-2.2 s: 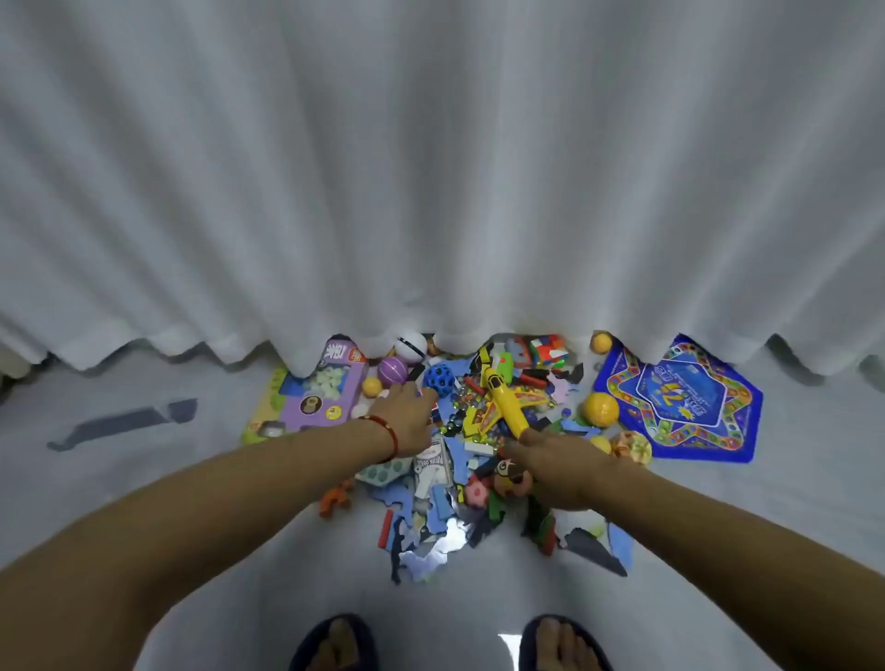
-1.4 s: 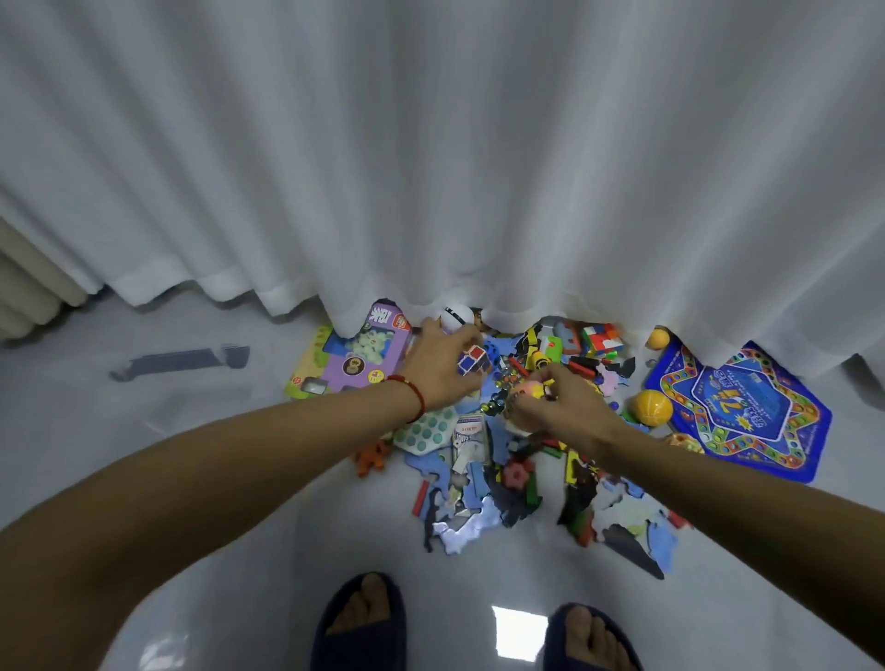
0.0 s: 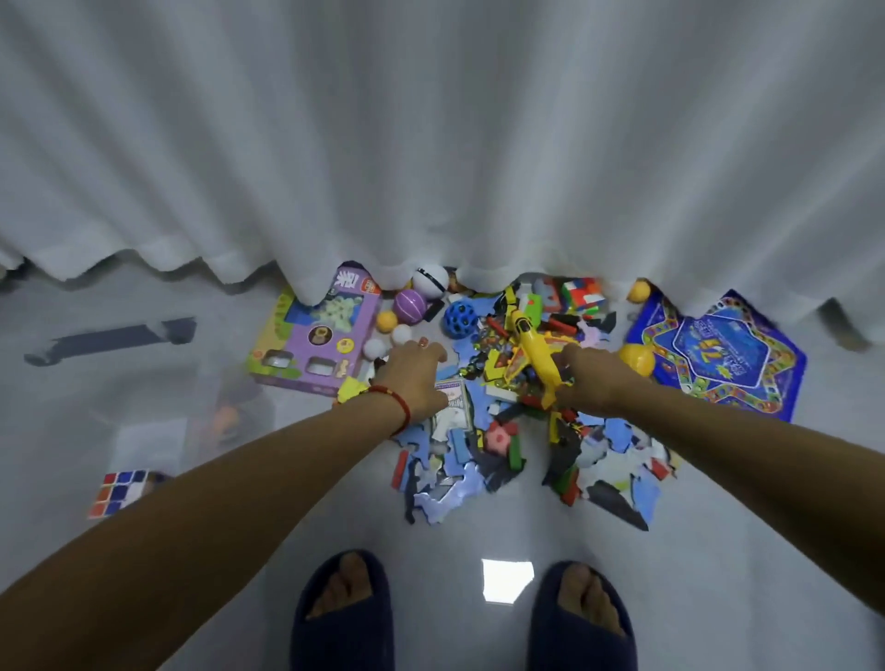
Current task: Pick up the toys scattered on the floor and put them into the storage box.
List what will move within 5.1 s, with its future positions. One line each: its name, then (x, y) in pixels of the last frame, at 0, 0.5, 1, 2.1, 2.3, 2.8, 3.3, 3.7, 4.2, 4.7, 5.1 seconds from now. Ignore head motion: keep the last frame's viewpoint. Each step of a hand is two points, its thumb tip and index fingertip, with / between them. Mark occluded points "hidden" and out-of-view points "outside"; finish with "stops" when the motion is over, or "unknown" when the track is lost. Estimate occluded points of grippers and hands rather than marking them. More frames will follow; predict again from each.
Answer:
mint green octagonal pop-it: hidden (425, 396) (410, 330) (146, 501) (146, 573) stops
yellow toy airplane: (536, 354) (535, 348) (563, 331) (173, 542) (215, 551) stops
orange and cream patterned ball: (666, 403) (666, 403) hidden hidden hidden hidden hidden hidden (657, 370) (500, 342) (268, 304)
large yellow ball: (635, 361) (635, 361) (635, 361) (635, 361) (635, 361) (635, 361) (635, 361) (635, 361) (635, 361) (621, 363) (421, 344)
left hand: (443, 396)/(441, 353) (422, 412)/(430, 356) (425, 323)/(393, 312) outside outside (48, 465)/outside (420, 407)/(422, 366) (486, 419)/(485, 382) (556, 373)/(557, 355) (525, 357)/(516, 327) (315, 304)/(293, 281)
right hand: (554, 390)/(565, 365) (552, 383)/(564, 361) (584, 335)/(591, 342) (140, 527)/(125, 478) (182, 495)/(148, 466) (200, 455)/(157, 446) (513, 423)/(490, 384) (627, 407)/(645, 376) (651, 357)/(669, 347) (631, 379)/(621, 345) (400, 309)/(397, 337)

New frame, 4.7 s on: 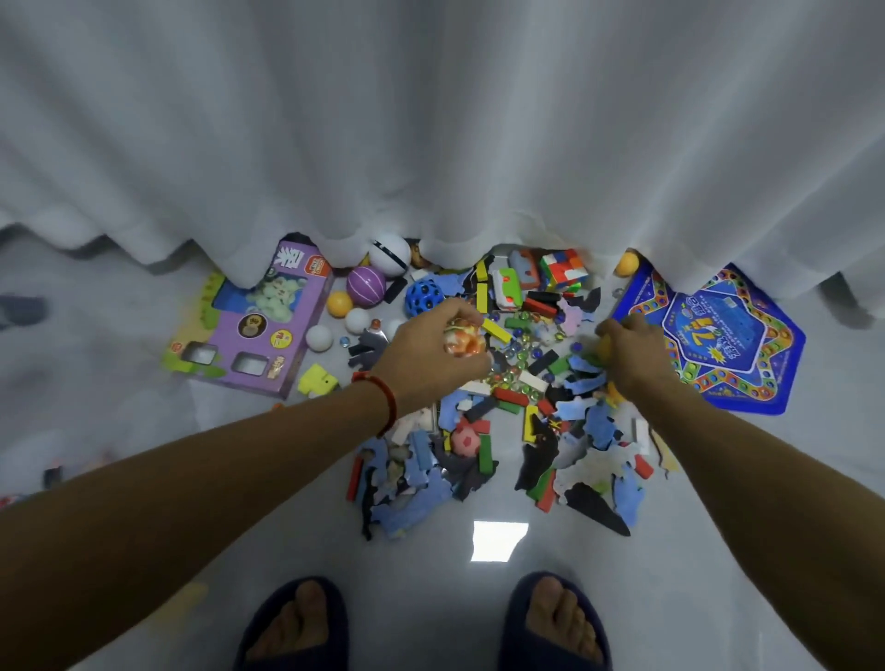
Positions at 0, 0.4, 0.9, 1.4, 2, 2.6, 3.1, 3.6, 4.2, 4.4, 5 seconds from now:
orange and cream patterned ball: (465, 339) (196, 303) (0, 602) hidden hidden hidden outside stops
large yellow ball: (606, 349) (366, 345) (45, 458) stops
small yellow cube toy: (317, 382) (317, 382) (317, 382) (317, 382) (336, 380) (315, 329) outside hidden hidden hidden hidden
small card box: (417, 403) (417, 403) (417, 403) (417, 403) (411, 399) (421, 358) (62, 443) (92, 447) stops
purple mini basketball: (365, 286) (365, 286) (365, 286) (365, 286) (365, 286) (365, 286) (365, 286) (365, 286) (297, 289) (261, 290) (62, 296)
blue ball with holes: (423, 297) (423, 297) (423, 297) (423, 297) (423, 297) (423, 297) (423, 297) (423, 297) (380, 301) (359, 303) (263, 311)
left hand: (493, 359)/(482, 322) (183, 319)/(154, 286) outside (379, 410)/(380, 382) (331, 391)/(332, 367) (332, 314)/(327, 313) outside (376, 342)/(368, 317) (376, 317)/(381, 276) (377, 312)/(380, 277) (107, 291)/(91, 280)
right hand: (616, 368)/(606, 329) (318, 317)/(323, 348) (73, 421)/(114, 425) (488, 410)/(480, 378) (424, 426)/(401, 361) (407, 356)/(426, 345) (3, 465)/(21, 430) (466, 353)/(460, 319) (434, 323)/(411, 287) (441, 330)/(417, 294) (211, 299)/(243, 293)

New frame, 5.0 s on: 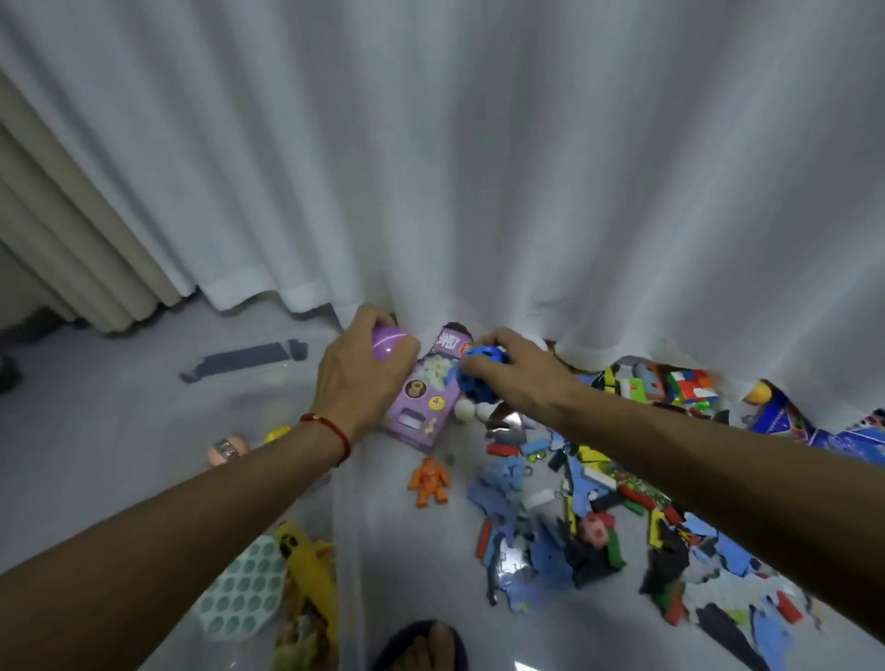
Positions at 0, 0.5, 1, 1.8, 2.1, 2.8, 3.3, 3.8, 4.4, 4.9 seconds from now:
purple mini basketball: (389, 343) (241, 543) hidden hidden hidden (215, 577) stops
blue ball with holes: (481, 374) (312, 481) hidden hidden hidden (331, 510) stops
white ball with black stripe: (531, 351) (531, 351) (531, 351) hidden hidden (325, 374) (246, 447) stops
bright stickerless puzzle cube: (690, 387) (690, 387) (690, 387) (698, 382) (682, 388) (375, 443) (265, 527) hidden hidden hidden
left hand: (413, 344)/(397, 336) (315, 405)/(317, 383) (579, 434)/(574, 405) (537, 366)/(551, 337) (540, 367)/(549, 335) (353, 391)/(323, 394) (411, 391)/(408, 378) (579, 409)/(576, 386) (560, 372)/(573, 346) (543, 364)/(547, 353)
right hand: (463, 359)/(474, 359) (390, 403)/(392, 411) (693, 474)/(700, 467) (667, 401)/(682, 378) (671, 393)/(687, 377) (367, 447)/(382, 402) (491, 419)/(486, 424) (681, 445)/(680, 426) (627, 407)/(620, 373) (630, 398)/(635, 374)

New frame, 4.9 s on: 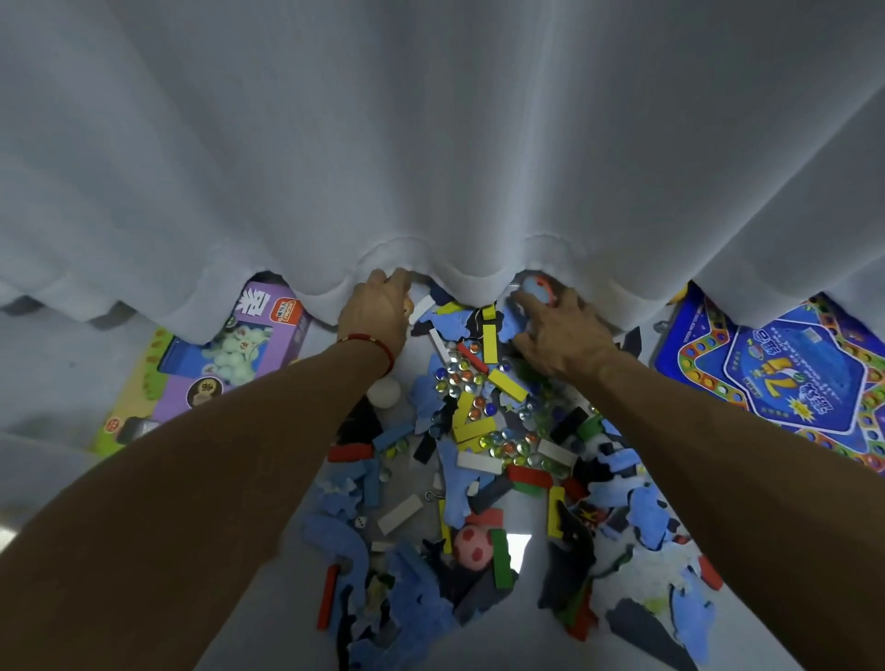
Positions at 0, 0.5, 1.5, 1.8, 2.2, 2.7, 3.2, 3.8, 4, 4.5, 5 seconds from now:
small brown toy: (407, 303) (395, 323) (10, 567) outside stops
green, grey and orange toy gun: (534, 292) (558, 304) outside stops
bunch of blue puzzle pieces: (404, 609) (404, 609) (404, 609) (404, 609) (391, 624) (387, 591) (382, 538) (342, 476) (195, 502) (36, 650) outside
bunch of dark puzzle pieces and small bits: hidden hidden hidden hidden hidden (394, 591) (395, 582) (403, 562) (219, 659) hidden hidden
left hand: (394, 309)/(398, 291) (399, 339)/(385, 319) outside (400, 536)/(394, 496) (361, 643)/(371, 523) (371, 599)/(355, 537) (376, 581)/(351, 536) (337, 517)/(303, 540) (86, 582)/(84, 613) outside (251, 541)/(250, 485)
right hand: (513, 335)/(519, 296) (531, 383)/(532, 326) outside/(45, 659) (499, 559)/(492, 527) outside/(386, 573) (414, 605)/(378, 563) (417, 588)/(385, 538) (426, 600)/(413, 569) outside/(238, 650) outside (514, 511)/(506, 493)

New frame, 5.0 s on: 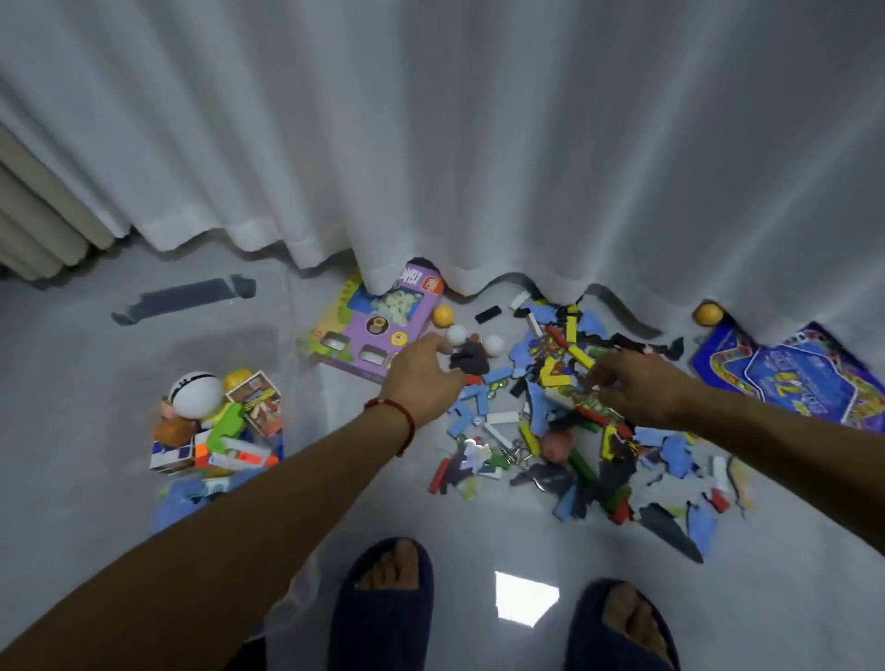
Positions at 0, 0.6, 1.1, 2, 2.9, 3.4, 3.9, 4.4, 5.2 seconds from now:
black puzzle piece: (470, 357) (481, 360) (472, 385) (380, 338) (232, 523) (232, 523) (232, 523) hidden hidden
white ping-pong ball: (492, 344) hidden hidden (454, 372) (154, 552) stops
handful of dark puzzle pieces with a red block: (458, 472) (458, 472) (458, 472) (458, 472) (466, 478) (463, 473) (453, 455) (218, 457) hidden
small pink soccer ball: (556, 445) (556, 445) (556, 445) (556, 445) (556, 445) (571, 443) (591, 440) (257, 420) hidden
left hand: (459, 367)/(454, 346) (479, 362)/(475, 335) (470, 379)/(464, 354) (378, 350)/(381, 318) (492, 500)/(484, 454) (474, 483)/(463, 438) (471, 463)/(451, 435) (201, 444)/(197, 417) (425, 410)/(396, 382)
right hand: (598, 392)/(590, 389) (493, 380)/(482, 332) (515, 392)/(499, 373) (419, 345)/(413, 350) (595, 496)/(572, 446) (572, 492)/(553, 453) (591, 444)/(593, 438) (230, 426)/(228, 432) (497, 447)/(481, 420)

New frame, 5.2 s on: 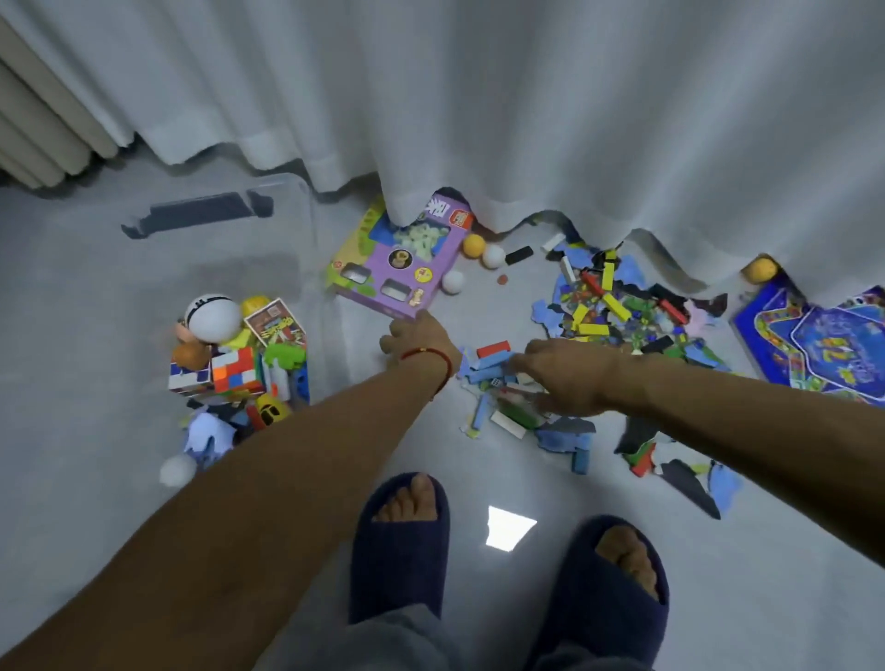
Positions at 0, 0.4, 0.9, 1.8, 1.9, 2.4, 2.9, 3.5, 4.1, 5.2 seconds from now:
orange action figure: hidden hidden hidden (335, 299) (243, 335) (194, 426) stops
handful of blue pieces with a red block: (488, 362) (468, 367) (479, 362) (449, 326) (353, 321) (237, 440) stops
handful of mixed flat puzzle pieces: (687, 475) (687, 475) (687, 475) (687, 475) (687, 475) (687, 475) (687, 475) (680, 465) (677, 455) (632, 348)
left hand: (451, 351)/(421, 320) (437, 354)/(432, 331) (481, 367)/(473, 334) (341, 303)/(322, 290) (232, 340)/(211, 348) (448, 347)/(451, 318) (620, 428)/(608, 387) (657, 436)/(675, 401) (640, 408)/(644, 380) (623, 328)/(659, 360)
right hand: (526, 393)/(509, 365) (471, 385)/(468, 343) (497, 357)/(500, 333) (417, 355)/(419, 354) (284, 366)/(301, 357) (560, 337)/(550, 323) (740, 461)/(755, 443) (708, 429)/(715, 419) (720, 416)/(730, 407) (628, 346)/(633, 324)

